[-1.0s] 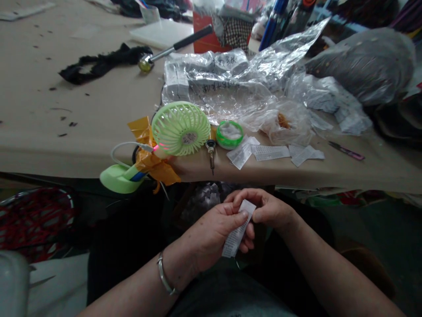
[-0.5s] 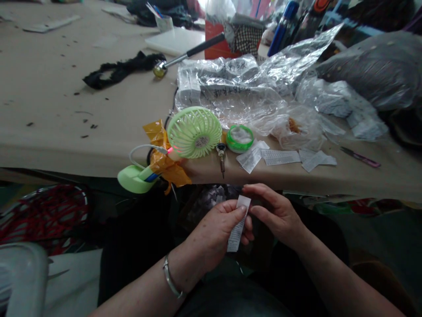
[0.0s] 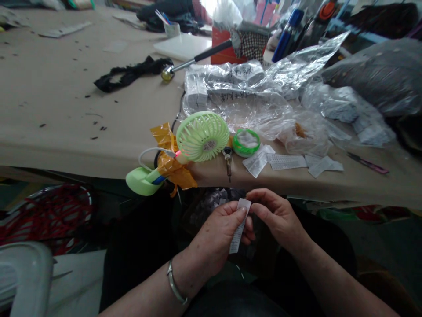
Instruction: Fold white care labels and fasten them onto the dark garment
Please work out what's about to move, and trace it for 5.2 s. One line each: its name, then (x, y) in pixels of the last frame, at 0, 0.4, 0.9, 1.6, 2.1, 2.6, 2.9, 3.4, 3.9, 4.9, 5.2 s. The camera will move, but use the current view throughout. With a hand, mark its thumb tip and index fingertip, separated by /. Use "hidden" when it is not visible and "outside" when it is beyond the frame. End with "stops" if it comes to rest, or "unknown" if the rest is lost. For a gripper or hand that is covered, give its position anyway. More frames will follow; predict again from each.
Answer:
stack of white care labels: (239, 226) (236, 204) (230, 195) (228, 190) (228, 191) hidden hidden hidden hidden hidden hidden
white care label: hidden hidden hidden hidden hidden (254, 166) (260, 182) (256, 203) (264, 210) (263, 207) (266, 211)
white care label: hidden hidden hidden hidden hidden hidden hidden (285, 161) (272, 194) hidden hidden
left hand: (251, 207)/(253, 220) (245, 205)/(248, 220) (229, 193)/(235, 195) (226, 187)/(232, 190) (226, 188)/(233, 193) (231, 200)/(234, 197) (253, 189)/(259, 195) (264, 191)/(267, 194) (272, 192)/(277, 192) (276, 193)/(275, 198) (279, 195)/(276, 202)
right hand: (251, 206)/(247, 198) (240, 199)/(240, 203) (235, 189)/(233, 191) (234, 184)/(231, 187) (235, 187)/(232, 187) (258, 177)/(254, 169) (265, 197)/(259, 193) (276, 180)/(279, 165) (278, 209)/(271, 209) (291, 207)/(289, 194) (311, 183)/(312, 169)

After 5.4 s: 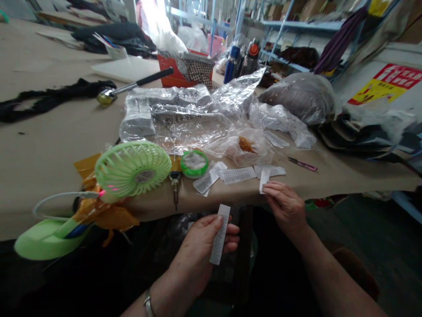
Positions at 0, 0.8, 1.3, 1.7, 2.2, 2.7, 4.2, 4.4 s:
white care label: (220, 234) (212, 226) (215, 249) (207, 257) (203, 260) (201, 248) (198, 274) (200, 277)
left hand: (229, 215)/(230, 220) (222, 215)/(224, 220) (224, 227)/(232, 240) (219, 236)/(222, 246) (219, 236)/(223, 238) (209, 227)/(214, 227) (215, 252)/(216, 272) (218, 256)/(219, 271)
right hand: (265, 197)/(260, 192) (215, 255)/(206, 251) (222, 222)/(223, 225) (216, 232)/(210, 220) (209, 242)/(203, 218) (205, 292)/(208, 238) (208, 264)/(192, 240) (209, 270)/(200, 257)

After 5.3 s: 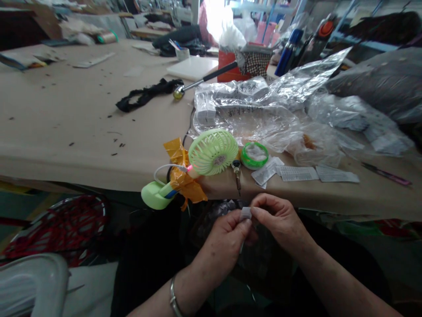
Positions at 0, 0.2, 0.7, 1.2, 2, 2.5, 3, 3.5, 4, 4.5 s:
white care label: (245, 217) (240, 209) (239, 207) (238, 204) hidden hidden hidden hidden hidden hidden
white care label: hidden hidden hidden hidden (263, 175) (275, 197) (275, 220) (279, 220) (285, 223) (280, 230)
white care label: hidden hidden hidden hidden hidden hidden (297, 170) (298, 199) hidden hidden
left hand: (254, 220)/(258, 231) (243, 212)/(248, 212) (235, 201)/(240, 206) (234, 198)/(239, 203) (238, 216)/(244, 213) (273, 209)/(278, 215) (285, 202)/(285, 204) (289, 207)/(292, 207) (297, 208)/(295, 211) (289, 212)/(290, 215)
right hand: (251, 210)/(253, 215) (247, 205)/(248, 210) (244, 198)/(245, 204) (244, 196)/(244, 202) (266, 190)/(261, 178) (284, 210)/(276, 209) (294, 193)/(291, 177) (302, 210)/(295, 210) (288, 235)/(285, 237) (327, 196)/(326, 182)

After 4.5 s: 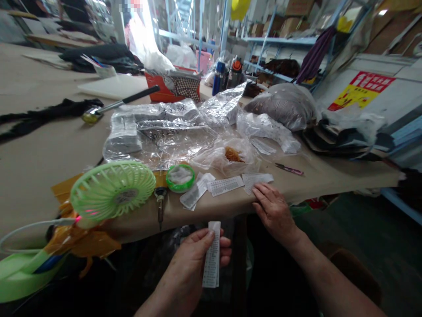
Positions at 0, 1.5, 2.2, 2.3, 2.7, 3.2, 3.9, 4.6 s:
white care label: (212, 254) (206, 269) (198, 272) (197, 274) (191, 272) (169, 248) (163, 246) (161, 243)
left hand: (220, 231)/(223, 233) (215, 242)/(222, 249) (212, 251)/(215, 262) (212, 252)/(216, 260) (202, 247)/(208, 256) (172, 252)/(179, 249) (157, 242)/(167, 243) (157, 236)/(165, 239)
right hand: (254, 202)/(251, 189) (213, 241)/(216, 239) (207, 252)/(199, 236) (206, 252)/(198, 237) (202, 240)/(202, 240) (174, 242)/(175, 246) (168, 234)/(166, 238) (169, 232)/(166, 236)

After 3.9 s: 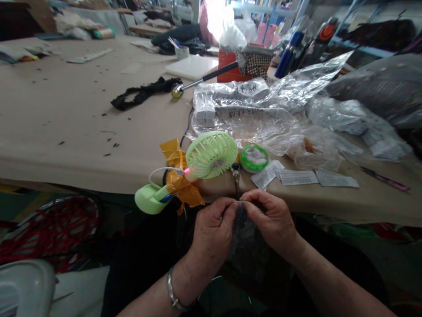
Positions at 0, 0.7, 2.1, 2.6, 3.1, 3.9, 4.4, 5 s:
white care label: hidden hidden (268, 183) (276, 217) (273, 222) (278, 225) (278, 229) (275, 230)
white care label: hidden hidden hidden hidden hidden (350, 177) (345, 190) hidden
left hand: (235, 206)/(241, 210) (234, 202)/(239, 206) (257, 227)/(262, 232) (285, 204)/(286, 207) (279, 209)/(284, 211) (284, 212)/(286, 215) (284, 215)/(287, 218) (289, 219)/(285, 220)
right hand: (244, 203)/(242, 206) (244, 201)/(242, 205) (273, 196)/(266, 194) (292, 223)/(283, 215) (305, 201)/(297, 199) (318, 207)/(327, 184) (343, 206)/(336, 198) (282, 243)/(274, 243)

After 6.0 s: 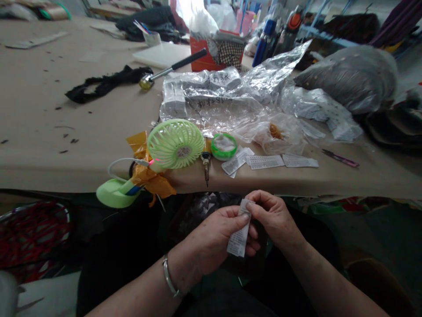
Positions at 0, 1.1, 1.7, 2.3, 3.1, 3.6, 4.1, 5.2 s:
white care label: (240, 229) (233, 231) (222, 227) (207, 198) (206, 194) (205, 208) hidden hidden
white care label: hidden hidden hidden hidden hidden hidden (232, 167) (238, 207)
left hand: (254, 215)/(257, 227) (245, 219)/(251, 230) (233, 213)/(236, 224) (209, 202)/(215, 202) (203, 192)/(209, 196) (204, 196)/(209, 201) (215, 209)/(219, 209) (244, 193)/(249, 195)
right hand: (247, 204)/(247, 208) (247, 211)/(238, 194) (231, 204)/(230, 205) (213, 194)/(213, 200) (211, 190)/(211, 195) (214, 194)/(212, 194) (235, 182)/(228, 174) (269, 183)/(263, 181)

